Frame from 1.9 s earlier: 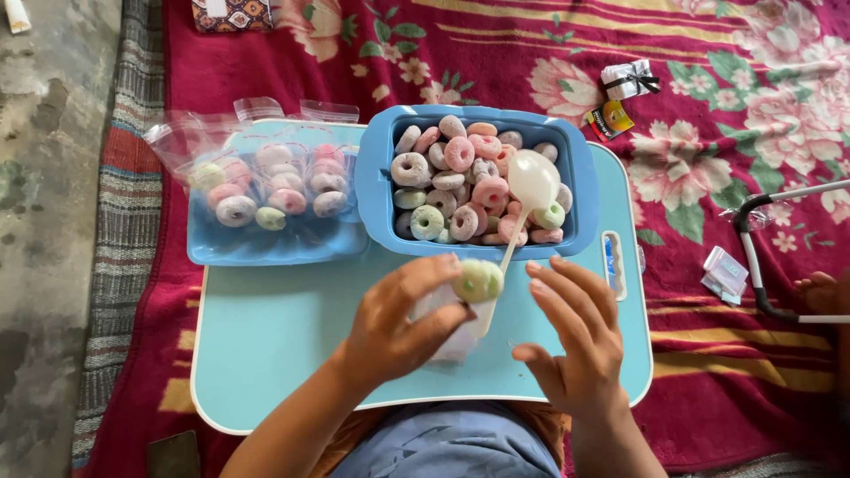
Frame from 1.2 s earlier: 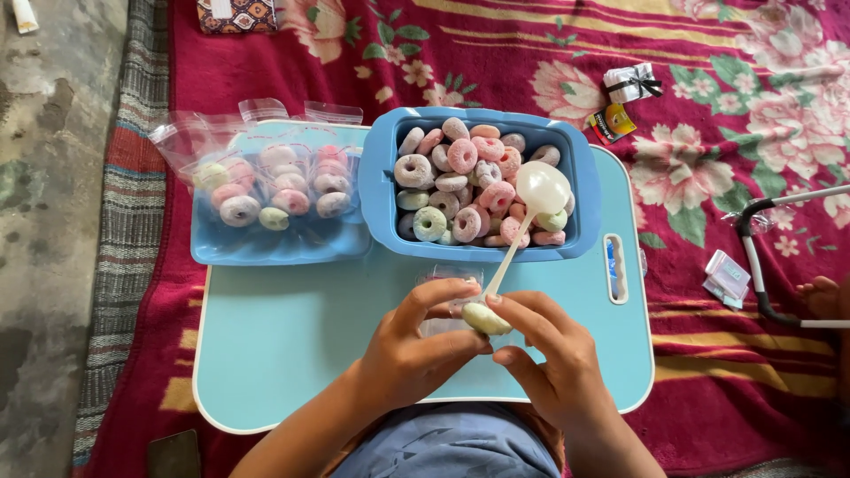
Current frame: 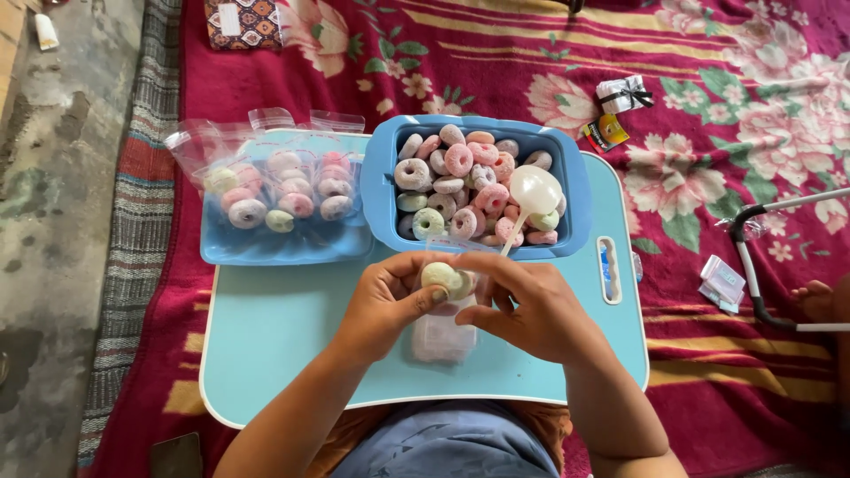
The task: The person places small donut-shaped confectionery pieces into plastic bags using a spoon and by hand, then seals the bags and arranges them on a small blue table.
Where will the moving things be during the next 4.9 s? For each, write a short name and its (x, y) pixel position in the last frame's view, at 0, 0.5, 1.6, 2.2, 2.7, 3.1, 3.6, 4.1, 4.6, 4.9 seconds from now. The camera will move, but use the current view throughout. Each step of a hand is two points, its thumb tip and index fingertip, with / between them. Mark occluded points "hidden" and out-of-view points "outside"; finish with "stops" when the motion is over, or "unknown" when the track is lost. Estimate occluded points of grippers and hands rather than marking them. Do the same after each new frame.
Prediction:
white plastic spoon: (523, 218) (523, 218) (523, 218) (547, 212) (521, 203) stops
bagged green donut candy: (445, 279) (442, 306) (395, 255) (386, 257) (240, 228) stops
left hand: (451, 290)/(454, 259) (454, 297)/(457, 262) (393, 267)/(387, 228) (395, 273)/(375, 247) (249, 241)/(229, 225) (235, 232)/(213, 208) (247, 239)/(222, 226) (449, 332)/(447, 322) (449, 341)/(448, 345) (446, 348)/(444, 348)
right hand: (461, 314)/(455, 260) (457, 328)/(445, 274) (523, 272)/(504, 255) (528, 282)/(510, 286) (530, 263)/(498, 265) (516, 268)/(500, 267) (543, 259)/(500, 264) (557, 295)/(515, 291) (463, 370)/(465, 332) (455, 336)/(459, 339)

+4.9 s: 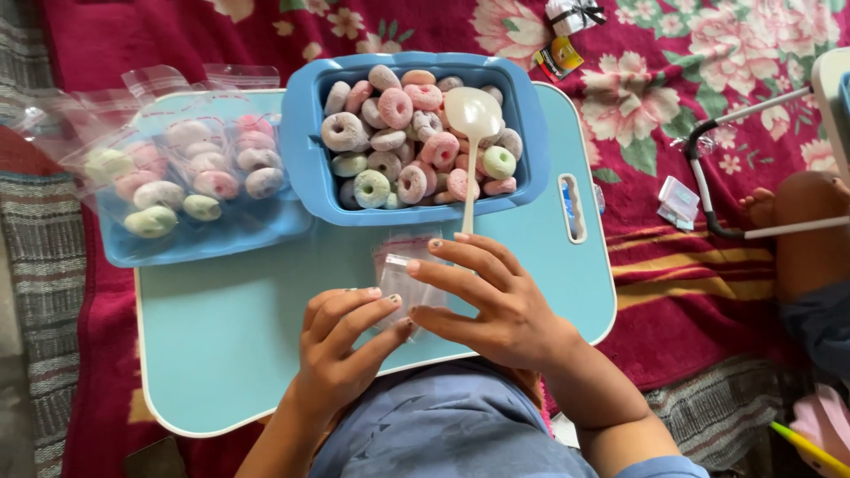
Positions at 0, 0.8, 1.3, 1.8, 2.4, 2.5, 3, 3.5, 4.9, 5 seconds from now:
white plastic spoon: (473, 151) (473, 151) (473, 151) (473, 151) (473, 151) (473, 151) (554, 167) (569, 172) (567, 171) (558, 180)
green donut candy: (499, 162) (499, 162) (499, 162) (499, 162) (499, 162) (499, 162) (499, 162) (499, 162) (514, 140) (503, 150)
small clear plastic bag: (409, 285) (396, 309) (401, 292) (402, 291) (403, 290) (407, 289) (414, 297) (415, 294) (415, 291) (413, 287)
left hand: (409, 323)/(407, 324) (378, 288)/(402, 268) (402, 295)/(394, 292) (431, 336)/(444, 321) (395, 290)/(383, 298) (401, 291)/(389, 298) (412, 296)/(401, 306) (409, 290)/(399, 302) (405, 288)/(399, 299) (402, 286)/(394, 295)
right hand: (415, 311)/(420, 314) (419, 300)/(420, 320) (416, 304)/(405, 300) (438, 298)/(435, 303) (488, 238)/(450, 247) (461, 237)/(448, 242) (621, 268)/(626, 253) (665, 245)/(662, 235) (672, 229)/(678, 213) (673, 234)/(676, 215)

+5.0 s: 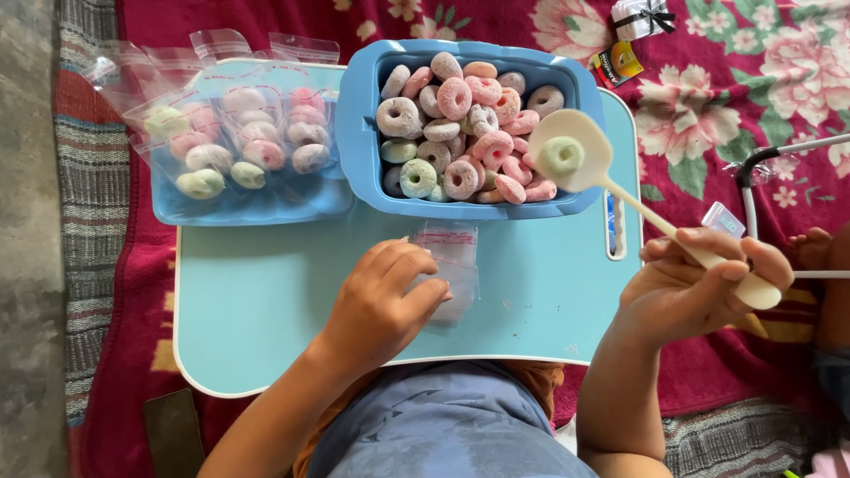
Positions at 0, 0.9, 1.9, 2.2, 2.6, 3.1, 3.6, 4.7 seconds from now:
white plastic spoon: (620, 194) (524, 257) (542, 157) stops
green donut candy: (562, 155) (450, 268) (454, 287) (447, 296) (456, 300) (445, 308) (430, 302) (453, 305)
small clear plastic bag: (454, 284) (453, 280) (454, 284) (453, 290) (458, 289) (443, 283) (434, 281) (453, 296)
left hand: (442, 281)/(434, 289) (450, 295)/(444, 290) (459, 303)/(450, 309) (464, 309)/(457, 316) (467, 321)/(455, 267) (457, 322)/(438, 258) (441, 318)/(424, 256) (444, 324)/(436, 279)
right hand: (743, 269)/(747, 248) (669, 350)/(675, 326) (450, 342)/(465, 294) (435, 333)/(463, 297) (465, 306)/(474, 307) (469, 300)/(515, 249) (449, 302)/(508, 232) (481, 296)/(517, 240)

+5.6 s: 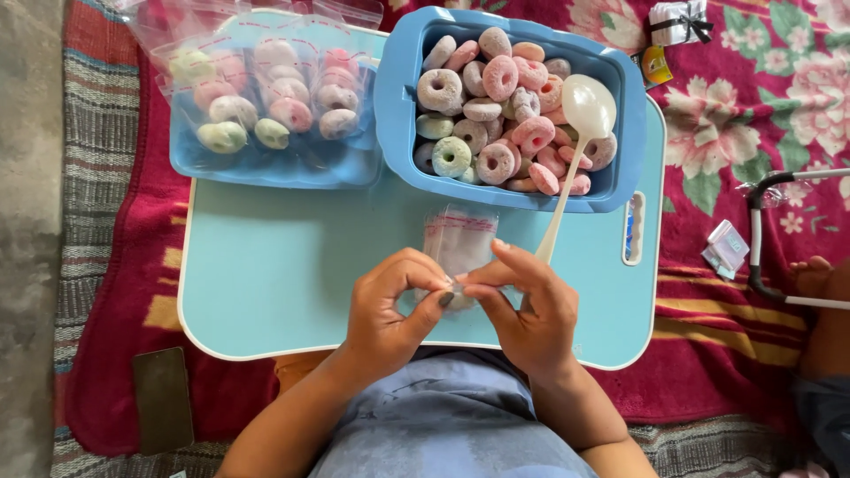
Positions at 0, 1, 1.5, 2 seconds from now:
green donut candy: (458, 300) (456, 293) (462, 292) (466, 240)
small clear plastic bag: (457, 289) (466, 289) (463, 277) (466, 214)
left hand: (449, 291)/(443, 294) (448, 293)/(446, 299) (457, 268)/(455, 272) (436, 202)/(432, 205)
right hand: (462, 286)/(493, 238) (510, 296)/(528, 278) (476, 276)/(511, 225) (497, 223)/(526, 153)

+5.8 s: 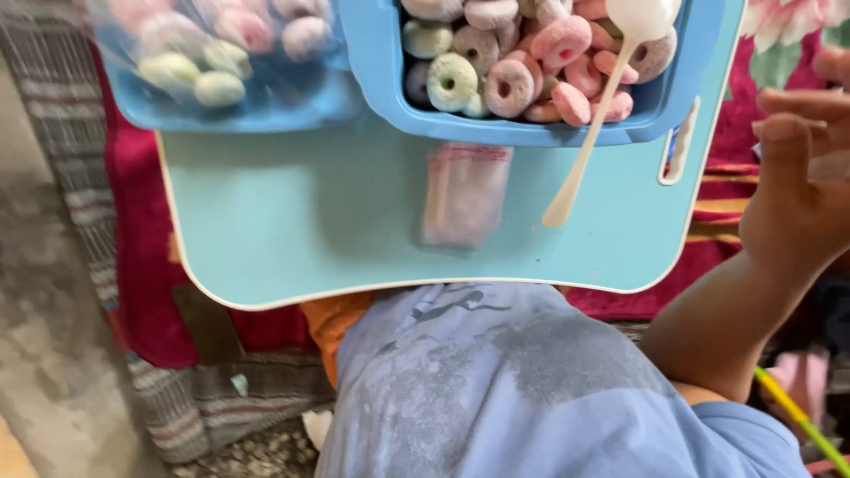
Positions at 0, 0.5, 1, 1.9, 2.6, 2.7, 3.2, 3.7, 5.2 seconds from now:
green donut candy: (218, 89) (218, 89) (218, 89) (218, 89) (255, 114) (262, 104) stops
small clear plastic bag: (218, 89) (218, 89) (218, 89) (218, 89) (247, 98) (259, 86) stops
bagged pale purple donut candy: (305, 37) (305, 37) (305, 37) (305, 37) (305, 37) (305, 37) (321, 107) (308, 88) (319, 71)
right hand: (781, 116)/(787, 96) (728, 108)/(779, 45) (719, 128)/(724, 114) (715, 120)/(727, 99) (714, 117)/(714, 107) (714, 118)/(713, 109) (715, 116)/(714, 108) (716, 114)/(713, 108) (566, 211)/(556, 211)

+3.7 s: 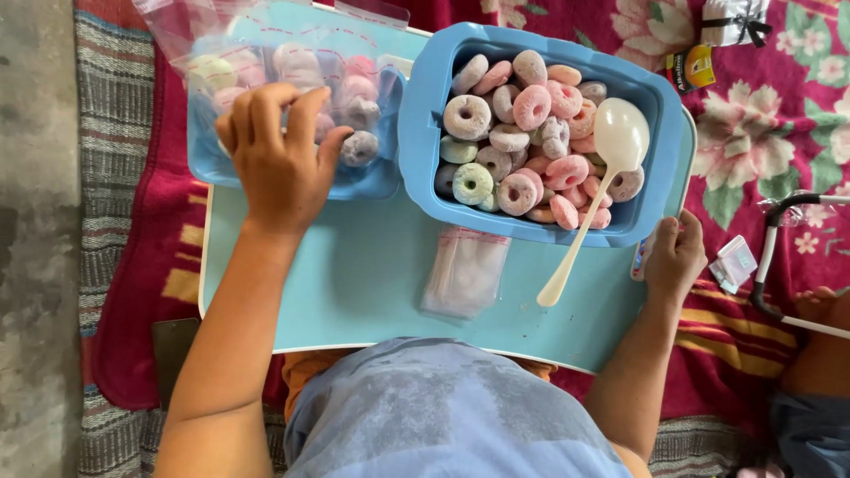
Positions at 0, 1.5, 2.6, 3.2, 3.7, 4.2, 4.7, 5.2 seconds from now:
small clear plastic bag: hidden (468, 271) (442, 250) (470, 280) (473, 285) (477, 294) (487, 300) (481, 305)
left hand: (351, 128)/(321, 91) (468, 288)/(465, 296) (419, 247)/(423, 252) (451, 275)/(444, 275) (453, 278)/(445, 278) (459, 280)/(455, 280) (471, 296)/(475, 293) (480, 307)/(473, 308)
right hand: (674, 221)/(672, 216) (551, 283)/(541, 282) (456, 329)/(445, 327) (492, 347)/(481, 345) (503, 346)/(490, 348) (497, 349)/(488, 347) (483, 328)/(483, 316) (481, 323)/(485, 312)

